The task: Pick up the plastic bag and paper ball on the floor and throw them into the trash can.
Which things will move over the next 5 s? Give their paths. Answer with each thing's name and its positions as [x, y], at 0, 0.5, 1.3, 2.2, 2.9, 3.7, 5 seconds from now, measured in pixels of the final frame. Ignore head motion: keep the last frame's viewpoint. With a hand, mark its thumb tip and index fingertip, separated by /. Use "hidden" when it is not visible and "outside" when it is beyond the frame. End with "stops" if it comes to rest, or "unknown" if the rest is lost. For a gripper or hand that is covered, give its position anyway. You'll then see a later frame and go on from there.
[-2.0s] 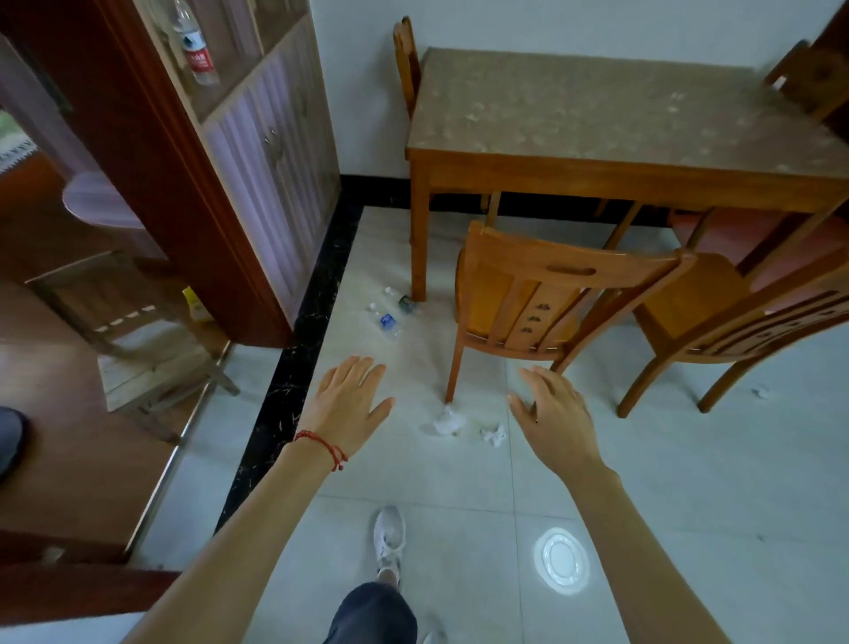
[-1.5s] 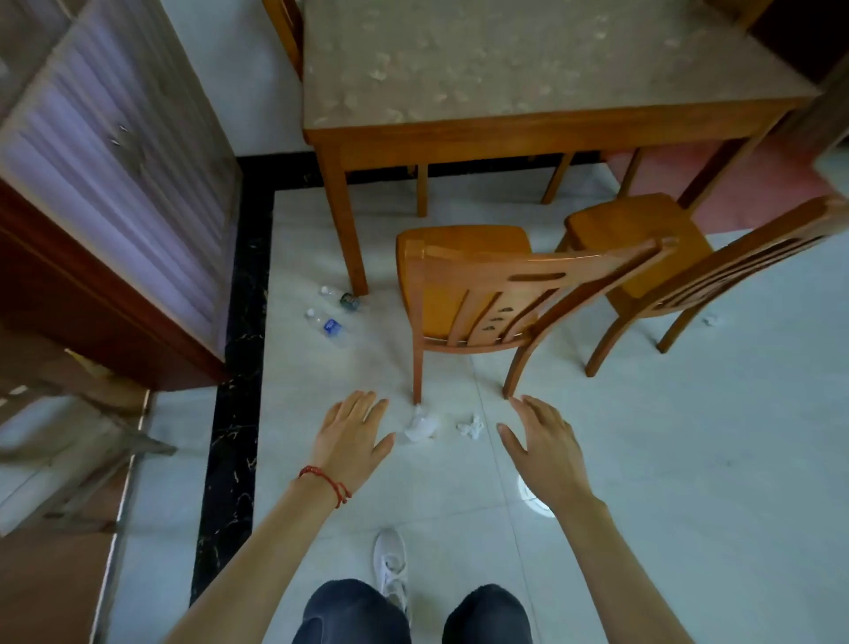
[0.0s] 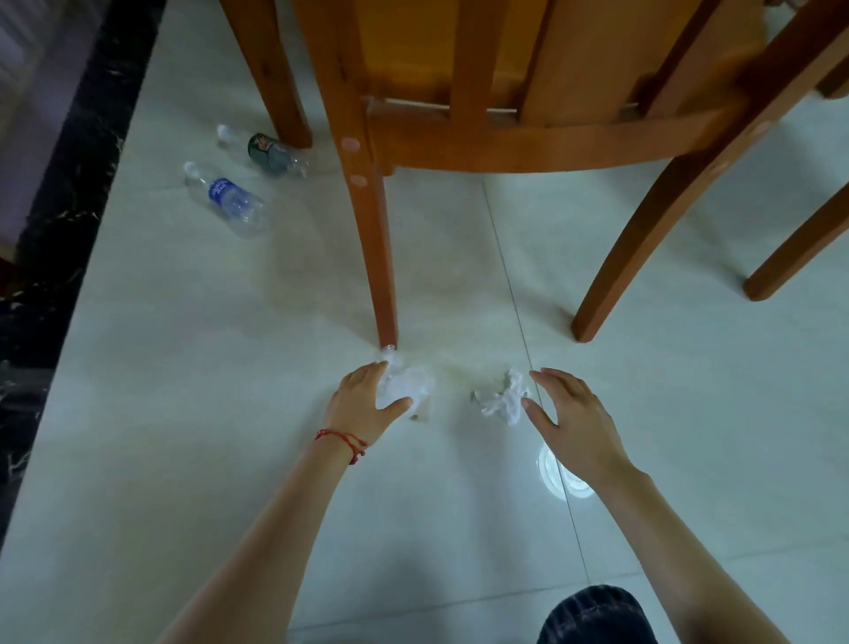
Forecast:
translucent white plastic bag: [405, 384] [398, 386] [395, 391] [390, 396] [315, 428] hidden hidden
crumpled white paper ball: [503, 397] [503, 397] [501, 395] [508, 401] [559, 421] hidden hidden
left hand: [409, 396]/[386, 360] [406, 405]/[385, 387] [394, 392]/[394, 389] [389, 398]/[388, 392] [309, 433]/[304, 425] unknown
right hand: [526, 400]/[532, 374] [521, 422]/[526, 397] [498, 403]/[511, 375] [497, 394]/[499, 394] [538, 385]/[541, 363] unknown

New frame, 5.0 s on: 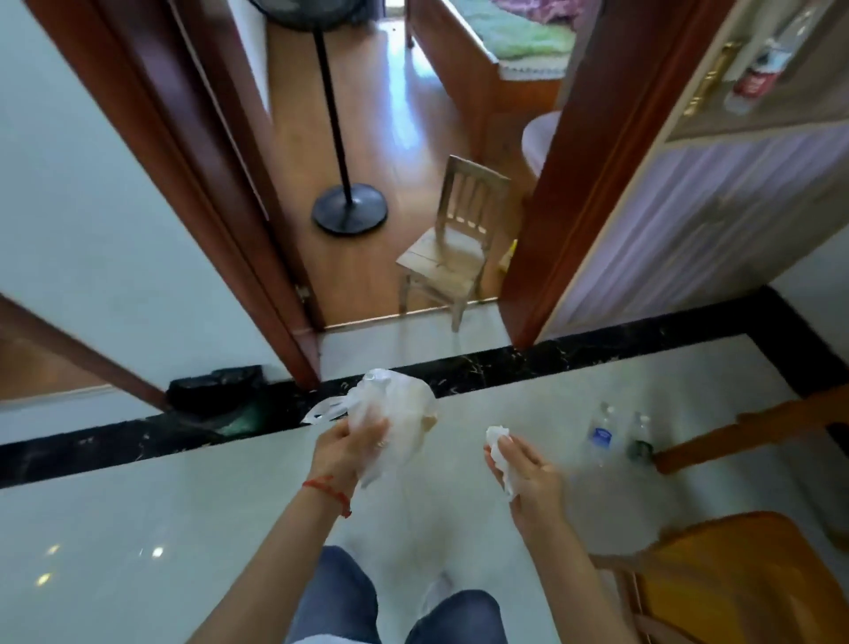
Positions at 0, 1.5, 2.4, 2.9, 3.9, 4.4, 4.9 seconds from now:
translucent white plastic bag: [390, 417] [88, 410] [160, 404] [175, 391] stops
crumpled white paper ball: [501, 457] [160, 359] [202, 377] [206, 377] [178, 375] hidden hidden
left hand: [386, 423]/[388, 426] [44, 399]/[48, 404] [139, 394]/[137, 395] [149, 380]/[153, 383] [130, 407]/[128, 402] [130, 399]/[130, 395] [117, 397]/[115, 391]
right hand: [494, 442]/[494, 434] [147, 350]/[150, 349] [196, 368]/[199, 368] [200, 368]/[202, 366] [176, 372]/[175, 376] [176, 378]/[182, 377] [180, 375]/[198, 365]

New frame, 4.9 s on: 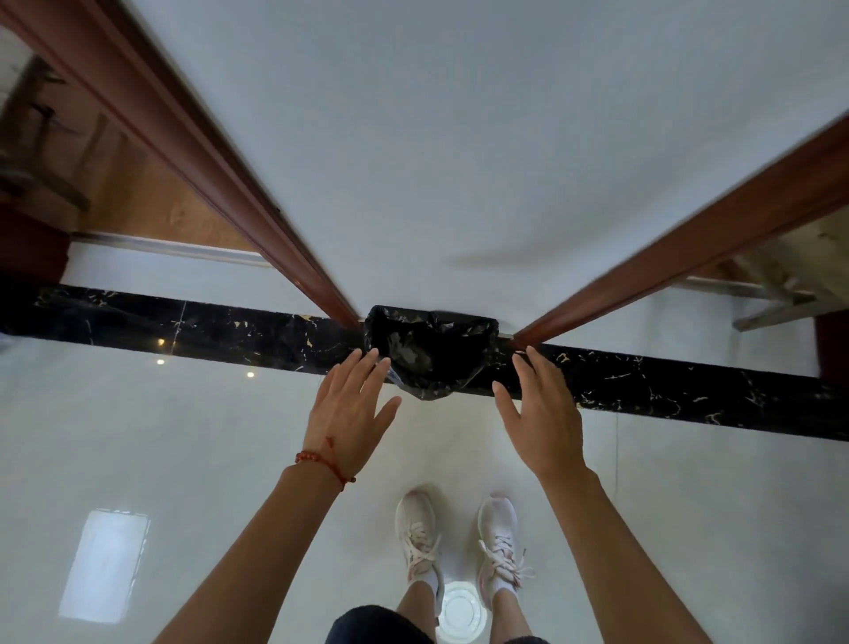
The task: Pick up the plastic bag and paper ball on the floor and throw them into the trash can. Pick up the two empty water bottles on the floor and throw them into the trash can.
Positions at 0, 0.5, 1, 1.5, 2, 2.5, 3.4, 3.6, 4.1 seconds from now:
left hand: [396, 396]/[379, 367] [518, 440]/[477, 399] outside/[822, 551] unknown
right hand: [498, 385]/[516, 364] [667, 484]/[680, 451] outside outside unknown

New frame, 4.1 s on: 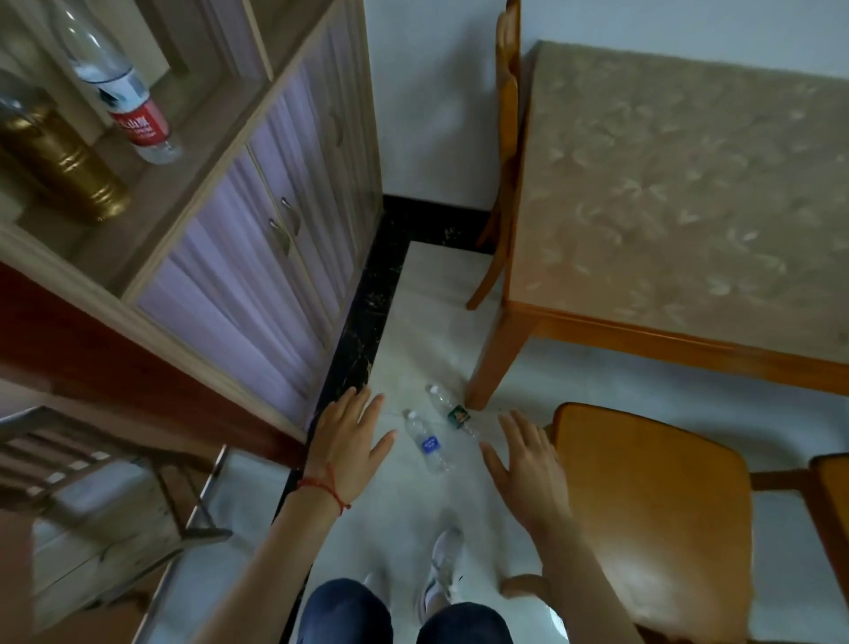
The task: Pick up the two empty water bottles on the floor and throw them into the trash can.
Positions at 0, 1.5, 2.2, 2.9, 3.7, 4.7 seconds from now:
empty water bottle with blue label: [427, 442] [427, 442] [430, 442] [411, 430] [394, 425] [367, 393]
empty water bottle with green label: [455, 413] [455, 413] [455, 413] [449, 412] [435, 416] [442, 395]
left hand: [391, 433]/[374, 417] [422, 425]/[415, 414] [426, 422]/[419, 431] [407, 413]/[404, 414] [391, 404]/[384, 404] [364, 362]/[363, 361]
right hand: [483, 431]/[497, 429] [454, 423]/[463, 411] [458, 424]/[465, 410] [438, 403]/[447, 392] [426, 397]/[431, 395] [434, 357]/[438, 361]

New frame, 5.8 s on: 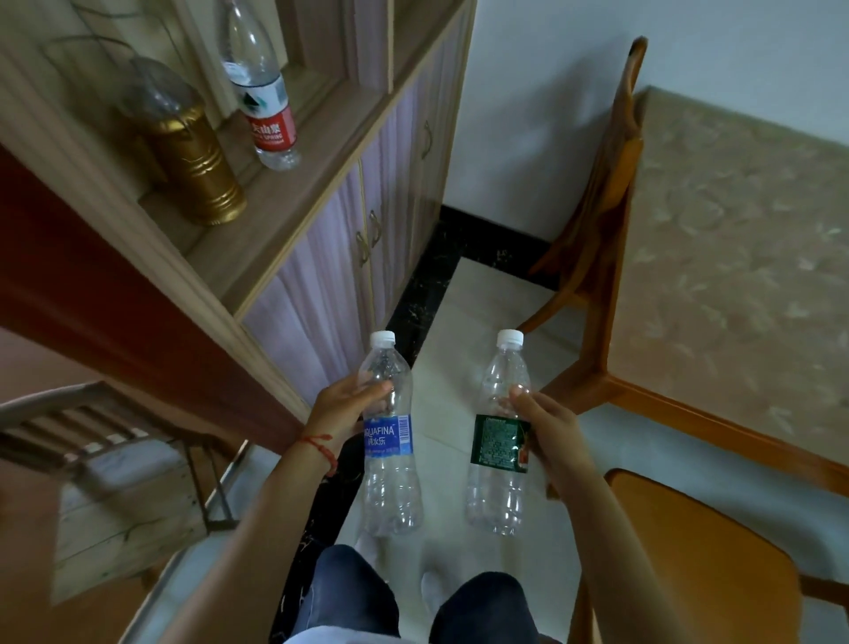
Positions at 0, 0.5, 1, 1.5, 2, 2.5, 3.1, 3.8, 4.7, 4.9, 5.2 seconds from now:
empty water bottle with blue label: [387, 436] [318, 536] outside outside outside outside outside outside outside outside outside
empty water bottle with green label: [500, 438] [429, 463] [305, 577] outside outside outside outside outside outside outside outside
left hand: [389, 383]/[388, 379] [287, 500]/[280, 492] outside outside outside outside unknown
right hand: [510, 392]/[498, 395] [413, 425]/[407, 432] [238, 593]/[247, 579] outside outside outside unknown

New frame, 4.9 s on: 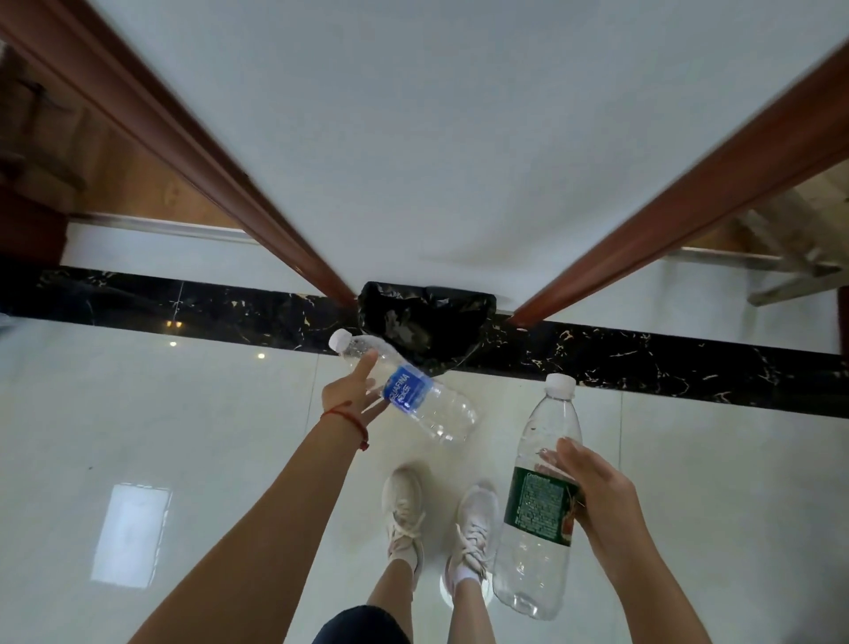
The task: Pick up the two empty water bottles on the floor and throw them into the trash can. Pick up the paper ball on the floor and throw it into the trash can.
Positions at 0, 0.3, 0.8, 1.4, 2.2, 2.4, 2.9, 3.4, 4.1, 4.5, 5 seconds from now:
empty water bottle with blue label: [406, 388] [414, 337] [413, 328] [420, 325] [420, 325] hidden hidden hidden hidden hidden hidden
empty water bottle with green label: [540, 501] [546, 490] [543, 474] [467, 406] [436, 310] [427, 331] [427, 331] [427, 331] [427, 331] hidden hidden
left hand: [378, 353]/[373, 372] [386, 332]/[381, 354] [386, 326]/[383, 346] [367, 402]/[356, 383] [339, 399]/[329, 383] [338, 401]/[330, 382] [371, 463]/[356, 426] outside/[515, 552] unknown
right hand: [556, 445]/[548, 439] [561, 431]/[551, 429] [552, 411]/[545, 411] [478, 362]/[475, 377] [462, 349]/[459, 363] [449, 366]/[460, 367] [483, 458]/[510, 439] outside unknown

